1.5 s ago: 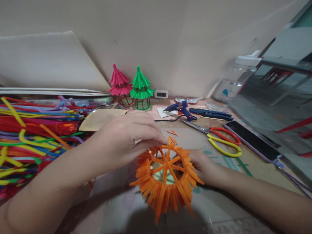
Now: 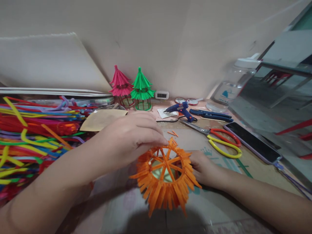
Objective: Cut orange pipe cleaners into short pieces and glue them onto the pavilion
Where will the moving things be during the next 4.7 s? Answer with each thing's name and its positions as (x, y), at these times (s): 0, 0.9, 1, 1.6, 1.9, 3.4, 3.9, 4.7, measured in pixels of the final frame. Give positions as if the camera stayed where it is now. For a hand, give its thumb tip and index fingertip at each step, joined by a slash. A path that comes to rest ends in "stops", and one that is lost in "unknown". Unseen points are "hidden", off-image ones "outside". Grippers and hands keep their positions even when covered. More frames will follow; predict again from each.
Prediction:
orange pipe cleaner pavilion: (165, 174) (164, 175) (164, 175) (164, 175) (164, 175) (161, 166) stops
left hand: (164, 142)/(167, 149) (162, 138)/(165, 136) (162, 139)/(164, 139) (162, 145)/(162, 147) (162, 145)/(161, 147) (148, 127)/(154, 122) (143, 123)/(146, 118) (144, 124)/(146, 122)
right hand: (176, 166)/(175, 174) (173, 168)/(173, 175) (173, 168)/(172, 175) (173, 168)/(171, 175) (174, 168)/(171, 175) (180, 168)/(181, 176) (172, 132)/(170, 129) (179, 136)/(178, 138)

